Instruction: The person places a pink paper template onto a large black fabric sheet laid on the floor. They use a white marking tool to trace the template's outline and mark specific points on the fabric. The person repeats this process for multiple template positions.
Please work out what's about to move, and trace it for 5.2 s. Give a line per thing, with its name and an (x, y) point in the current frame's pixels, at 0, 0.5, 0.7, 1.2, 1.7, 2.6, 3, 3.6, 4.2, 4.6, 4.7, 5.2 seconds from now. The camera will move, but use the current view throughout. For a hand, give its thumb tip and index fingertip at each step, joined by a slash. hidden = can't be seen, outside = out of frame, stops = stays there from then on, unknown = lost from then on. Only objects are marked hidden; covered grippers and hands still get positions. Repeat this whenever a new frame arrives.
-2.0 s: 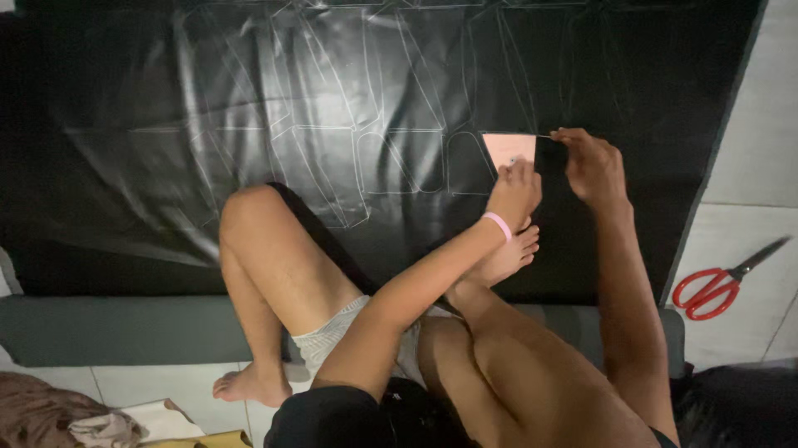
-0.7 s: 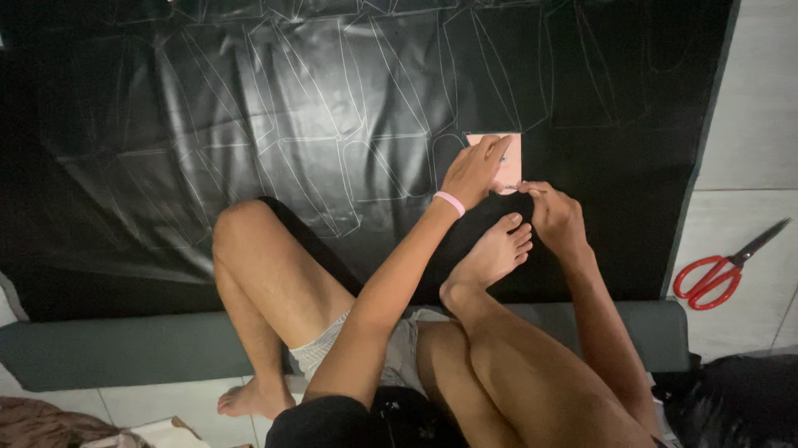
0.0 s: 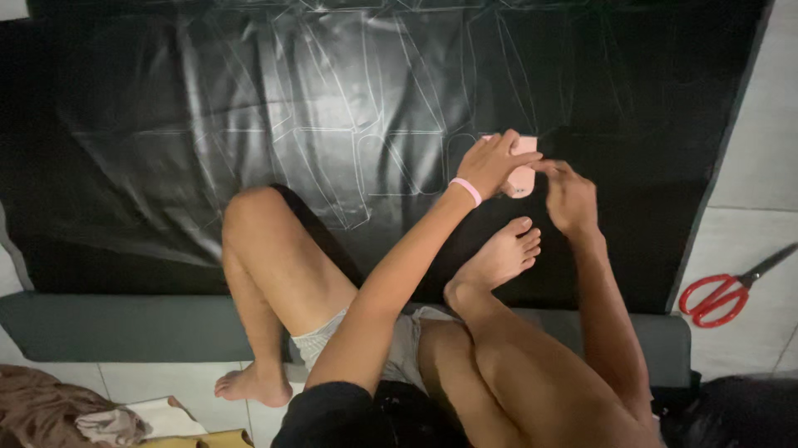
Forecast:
small pink paper template with rounded end: (514, 163) (555, 175) (560, 179) (561, 172) stops
thin marking pen: (540, 163) hidden hidden hidden hidden (554, 194) (566, 140) (599, 211) (603, 205) (578, 180) (577, 180) (582, 152)
left hand: (510, 186)/(534, 149) (543, 180)/(533, 155) (527, 185)/(528, 158) (517, 185)/(537, 162) (521, 185)/(540, 160) (549, 184)/(566, 175) (556, 187)/(571, 169) (549, 188)/(562, 186) (534, 190)/(557, 191) (539, 194)/(558, 191) (538, 194)/(558, 191) (528, 194)/(559, 189)
right hand: (558, 176)/(543, 170) (562, 205)/(589, 181) (558, 196)/(581, 167) (560, 188)/(578, 161) (561, 185)/(578, 158) (560, 197)/(552, 194) (555, 163)/(569, 135) (617, 225)/(605, 209) (618, 215)/(607, 207) (599, 188)/(585, 183) (600, 186)/(585, 182) (610, 161)/(593, 153)

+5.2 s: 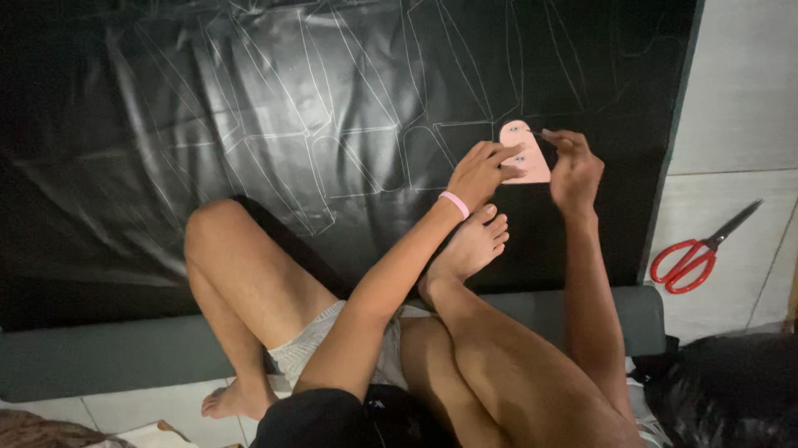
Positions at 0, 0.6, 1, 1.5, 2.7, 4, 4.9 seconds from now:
small pink paper template with rounded end: (524, 154) (520, 154) (522, 153) (524, 154) (562, 145) (559, 142) (558, 149)
thin marking pen: (539, 133) (521, 129) (536, 123) (516, 189) hidden hidden hidden
left hand: (492, 180)/(522, 171) (494, 177)/(521, 171) (497, 178)/(520, 166) (505, 174)/(520, 152) (524, 186)/(520, 157) (541, 224)/(545, 215) (533, 176)/(542, 151)
right hand: (567, 139)/(550, 133) (540, 128)/(527, 131) (556, 136)/(544, 126) (534, 200)/(523, 194) (584, 212)/(587, 212) (551, 175)/(591, 131) (564, 175)/(589, 136)

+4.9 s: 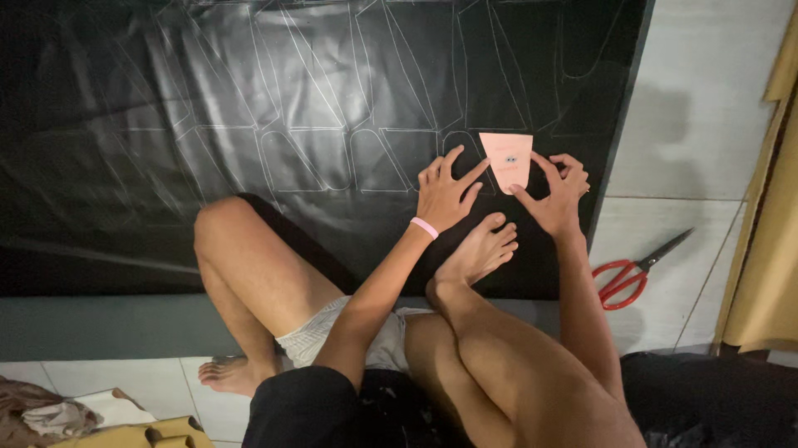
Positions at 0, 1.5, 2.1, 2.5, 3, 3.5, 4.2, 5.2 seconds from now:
thin marking pen: hidden hidden (491, 132) (544, 136) (533, 189) stops
left hand: (478, 186)/(487, 163) (521, 179)/(534, 166) (510, 173)/(523, 156) (523, 177)/(519, 165) (510, 176)/(516, 169) (502, 176)/(514, 169) (494, 182)/(504, 174) (501, 180)/(504, 173)
right hand: (508, 188)/(532, 152) (519, 193)/(510, 184) (499, 163)/(494, 132) (561, 145)/(548, 134) (544, 198)/(536, 189) (549, 197)/(538, 192) (547, 193)/(537, 190) (543, 193)/(533, 191)

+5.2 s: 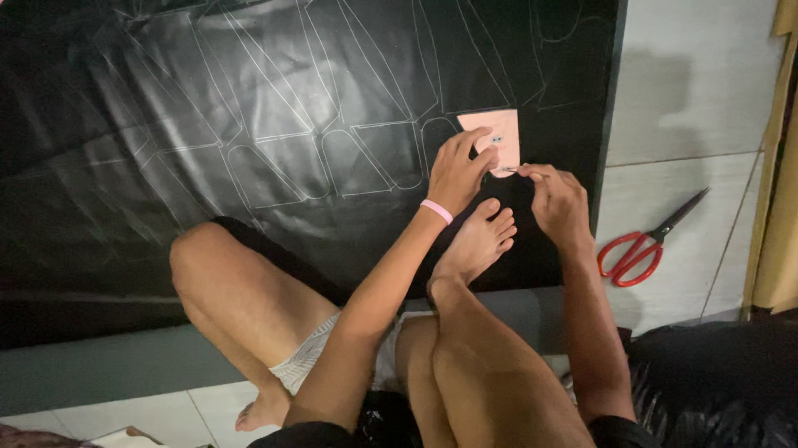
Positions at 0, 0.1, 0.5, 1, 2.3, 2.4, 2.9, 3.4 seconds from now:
small pink paper template with rounded end: (495, 139) (495, 139) (495, 139) (496, 139) (571, 164) (576, 157) (555, 145) (552, 137)
thin marking pen: (519, 169) (520, 169) (514, 140) (533, 138) (596, 198) (600, 202) hidden hidden
left hand: (490, 164)/(492, 156) (492, 164)/(493, 154) (492, 164)/(493, 152) (493, 158)/(519, 140) (541, 166)/(549, 161) (545, 175)/(554, 178) (498, 161)/(513, 142) (498, 164)/(525, 140)
right hand: (537, 172)/(526, 171) (538, 172)/(527, 171) (540, 141)/(529, 139) (559, 140)/(544, 139) (628, 189)/(610, 188) (630, 188)/(614, 185) (536, 182)/(569, 151) (539, 176)/(566, 143)

